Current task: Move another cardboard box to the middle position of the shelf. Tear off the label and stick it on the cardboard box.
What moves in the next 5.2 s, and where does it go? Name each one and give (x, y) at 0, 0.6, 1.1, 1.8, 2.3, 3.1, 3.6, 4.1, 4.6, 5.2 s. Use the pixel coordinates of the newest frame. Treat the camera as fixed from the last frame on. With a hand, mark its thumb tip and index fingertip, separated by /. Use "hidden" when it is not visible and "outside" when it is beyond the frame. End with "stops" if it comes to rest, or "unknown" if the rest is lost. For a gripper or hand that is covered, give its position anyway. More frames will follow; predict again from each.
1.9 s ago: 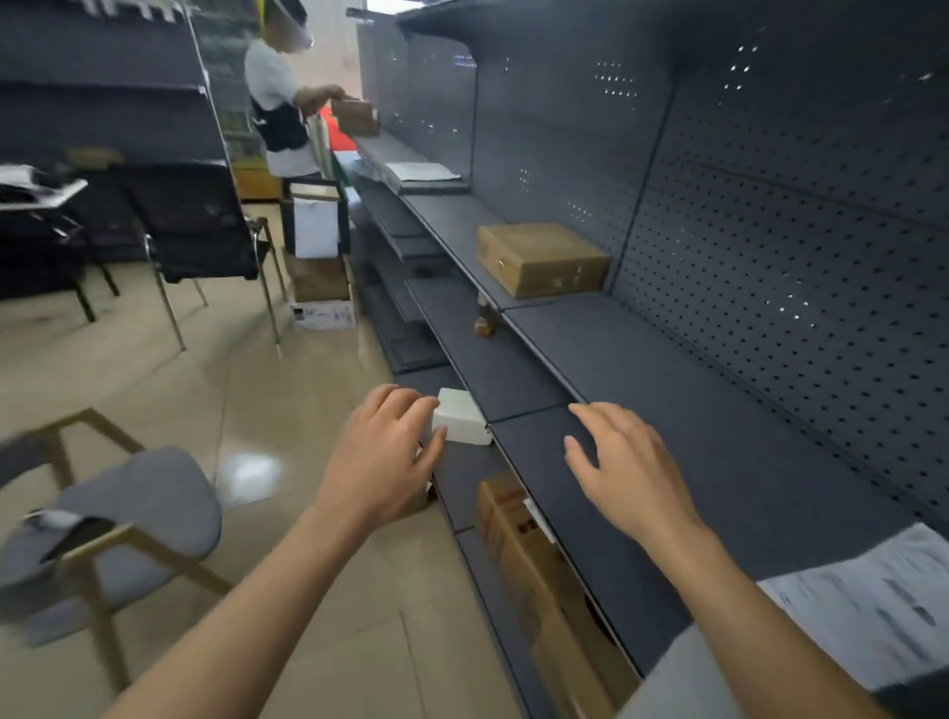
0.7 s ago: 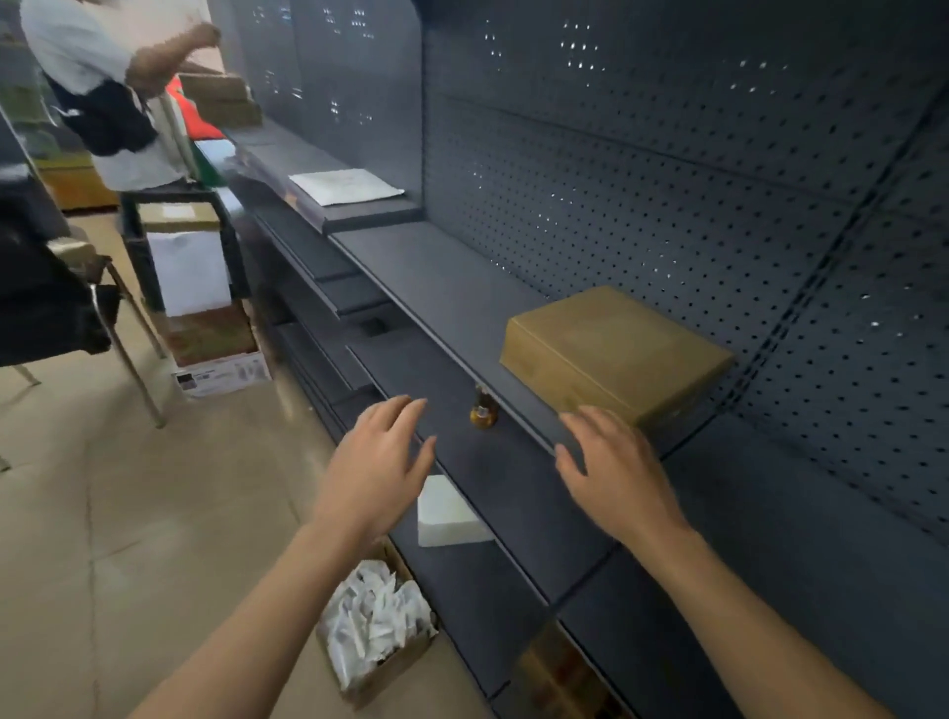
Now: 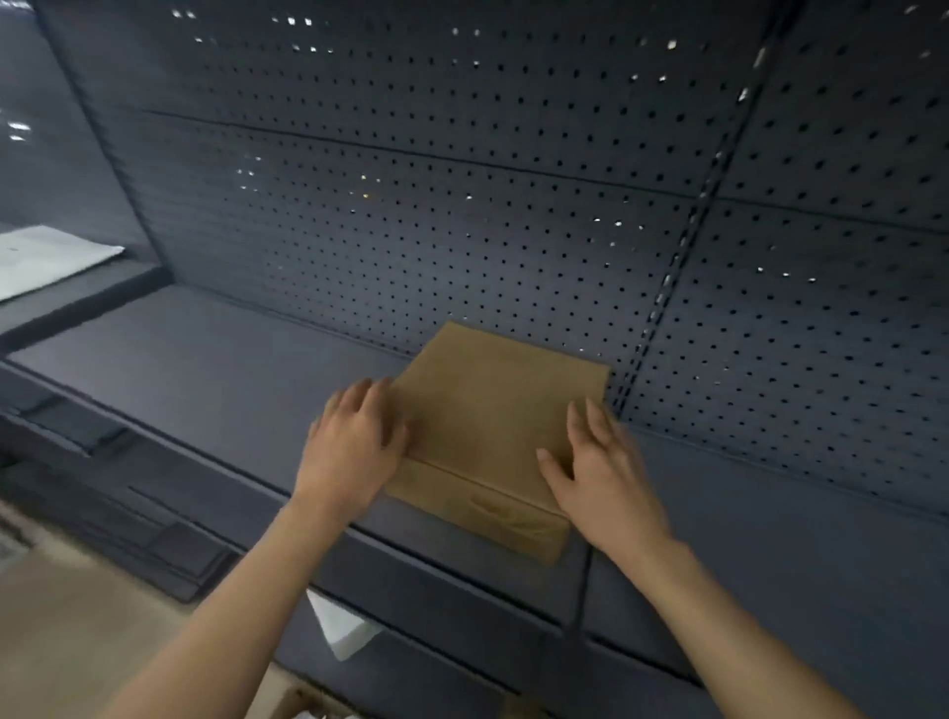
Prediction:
flat brown cardboard box: (489, 430) (511, 438) (762, 520) outside outside outside stops
left hand: (405, 420)/(385, 380) (434, 413)/(420, 390) (655, 491)/(637, 465) outside/(947, 584) outside outside outside outside outside outside
right hand: (543, 444)/(578, 396) (577, 465)/(603, 445) (899, 603)/(940, 571) outside outside outside outside outside outside outside

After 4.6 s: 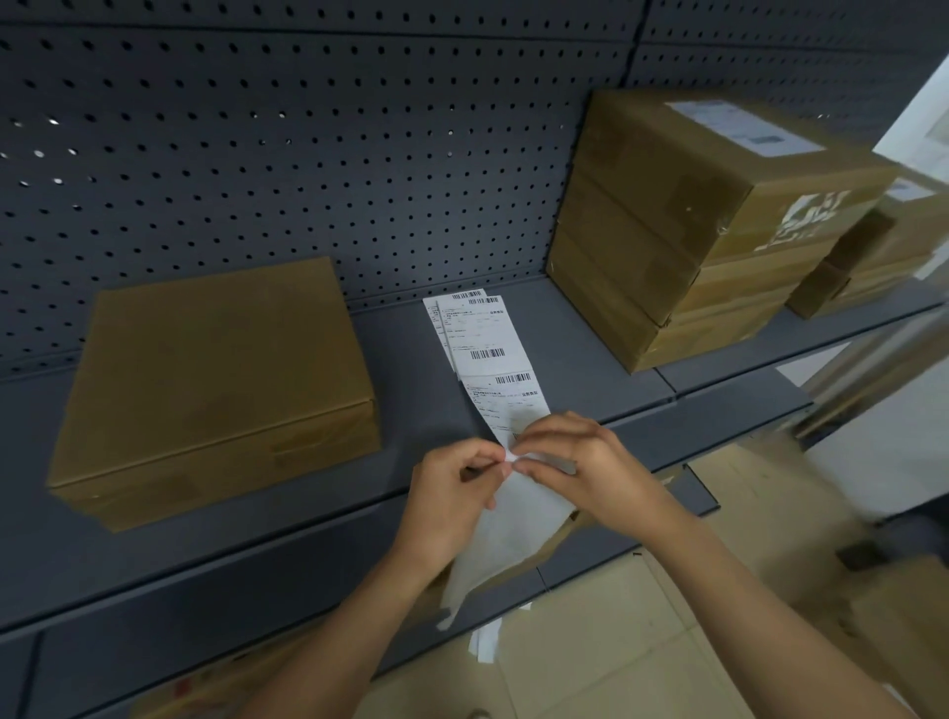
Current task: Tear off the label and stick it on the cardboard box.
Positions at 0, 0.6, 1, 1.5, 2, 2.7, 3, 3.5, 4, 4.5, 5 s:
white shipping label: (509, 406) (528, 401) (553, 355) (576, 288) (572, 237) (292, 325) (223, 326) (188, 327) (201, 311) (211, 314) (217, 325)
long label backing strip: (516, 489) (518, 472) (525, 450) (505, 411) (497, 430) (494, 395) stops
left hand: (506, 468)/(513, 464) (501, 445)/(505, 445) (485, 441)/(485, 446) (461, 453)/(465, 468) (469, 436)/(468, 447) (258, 337)/(281, 338) (169, 344)/(192, 348) (111, 344)/(136, 342) (119, 327)/(146, 322) (143, 344)/(138, 327) (157, 359)/(146, 344)
right hand: (517, 466)/(508, 448) (558, 392)/(548, 399) (593, 305)/(579, 315) (639, 215)/(623, 227) (619, 192)/(602, 197) (284, 408)/(273, 400) (208, 445)/(221, 406) (227, 310)/(227, 314) (243, 292)/(241, 304) (246, 298)/(246, 308) (246, 350)/(259, 327)

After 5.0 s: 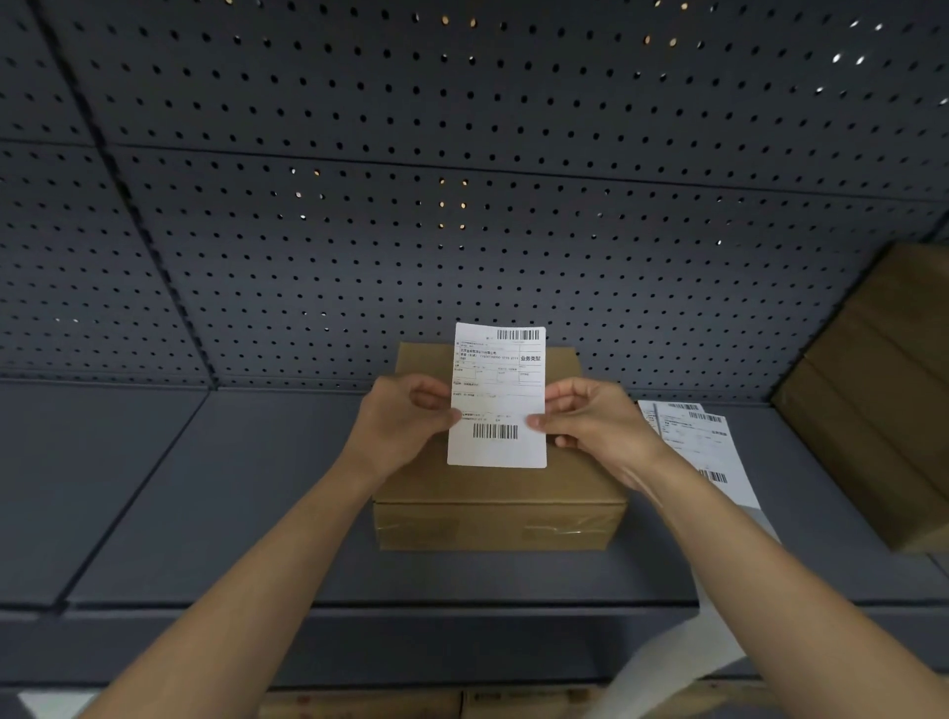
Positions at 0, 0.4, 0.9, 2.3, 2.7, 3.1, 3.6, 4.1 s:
white shipping label: (498, 394) (499, 397) (497, 401) (498, 414) (495, 413) (494, 411) (493, 409) (487, 414)
left hand: (459, 415)/(452, 400) (467, 431)/(450, 391) (469, 449)/(458, 380) (466, 439)/(429, 383) (465, 413)/(421, 372) (460, 383)/(425, 359) (456, 360)/(427, 355) (435, 391)/(400, 374)
right hand: (528, 426)/(534, 406) (531, 437)/(536, 407) (524, 444)/(534, 412) (517, 443)/(544, 373) (520, 413)/(551, 376) (524, 385)/(548, 366) (526, 365)/(547, 371) (527, 364)/(549, 369)

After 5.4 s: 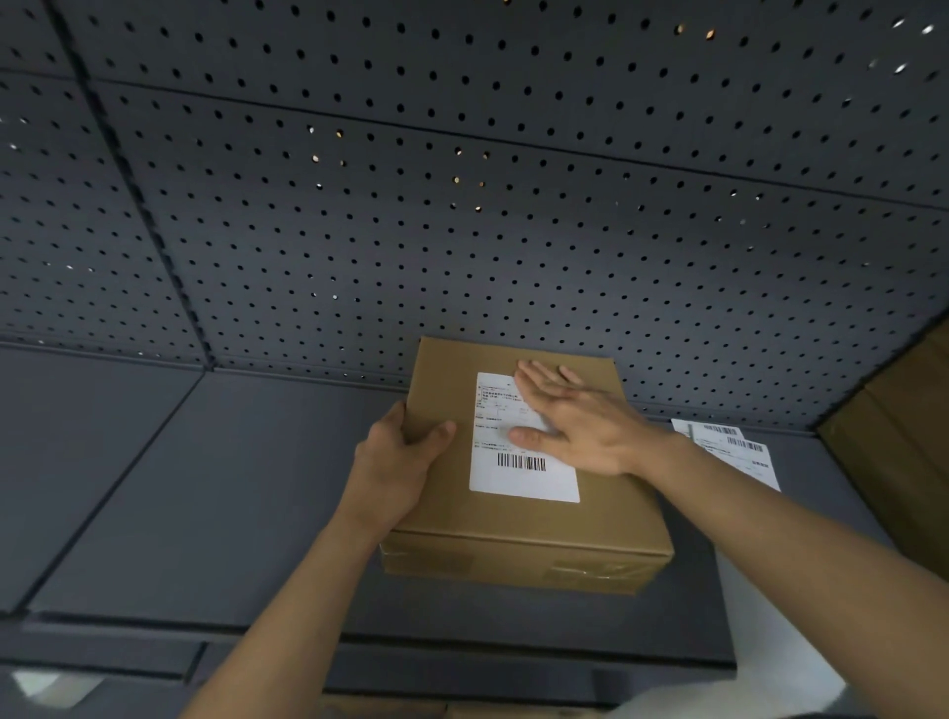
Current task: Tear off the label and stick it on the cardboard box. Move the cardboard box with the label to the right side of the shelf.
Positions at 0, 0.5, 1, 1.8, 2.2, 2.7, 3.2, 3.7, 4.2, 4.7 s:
flat brown cardboard box: (522, 467) (522, 467) (522, 467) (522, 467) (522, 467) (521, 465) (521, 472) (565, 490) (696, 569) outside
white shipping label: (519, 437) (519, 437) (519, 437) (519, 437) (519, 437) (522, 436) (532, 449) (595, 472) (777, 585) outside
left hand: (448, 416)/(439, 406) (446, 412)/(438, 404) (426, 407)/(438, 403) (419, 406)/(436, 413) (415, 406)/(435, 410) (410, 411)/(398, 397) (418, 478)/(406, 440) (436, 497)/(455, 462) (539, 552)/(555, 496) outside
right hand: (513, 435)/(518, 367) (513, 616)/(488, 464) (477, 427)/(486, 353) (461, 565)/(451, 433) (452, 420)/(468, 346) (559, 414)/(580, 366) (620, 497)/(633, 454) (677, 506)/(687, 464) (867, 610)/(881, 545) outside

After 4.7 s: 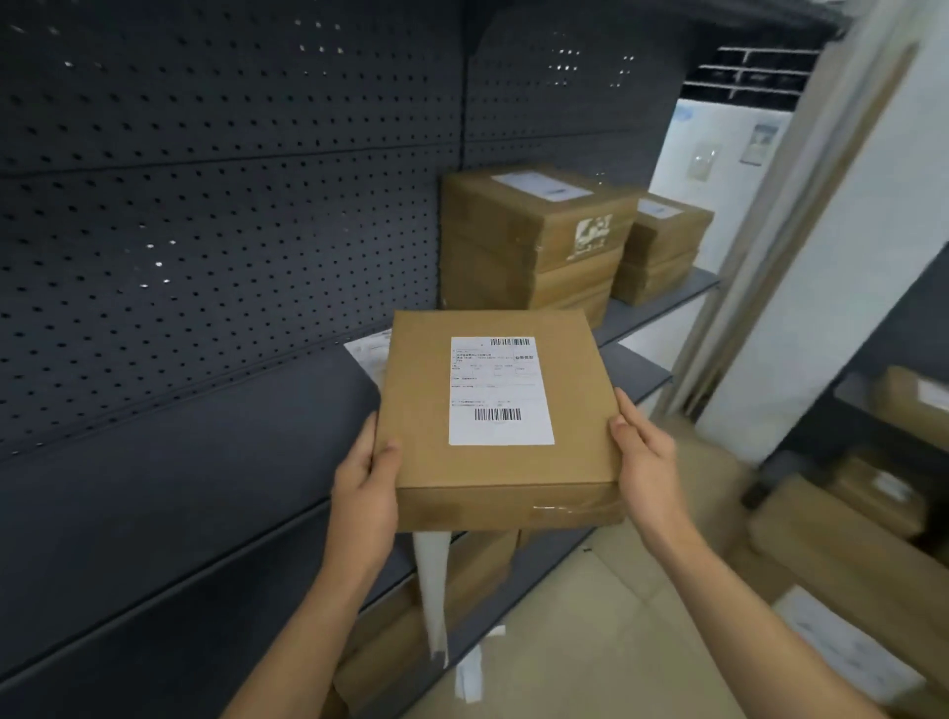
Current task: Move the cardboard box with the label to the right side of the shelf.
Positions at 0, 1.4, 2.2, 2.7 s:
flat brown cardboard box: (500, 417) (835, 252) (741, 169) (708, 170)
white shipping label: (498, 390) (864, 219) (810, 130) (768, 132)
left hand: (393, 434)/(392, 396) (773, 244)/(760, 226) (693, 182)/(692, 166) (667, 173)/(663, 174)
right hand: (615, 414)/(617, 386) (920, 262)/(937, 240) (755, 167)/(750, 155) (710, 164)/(715, 158)

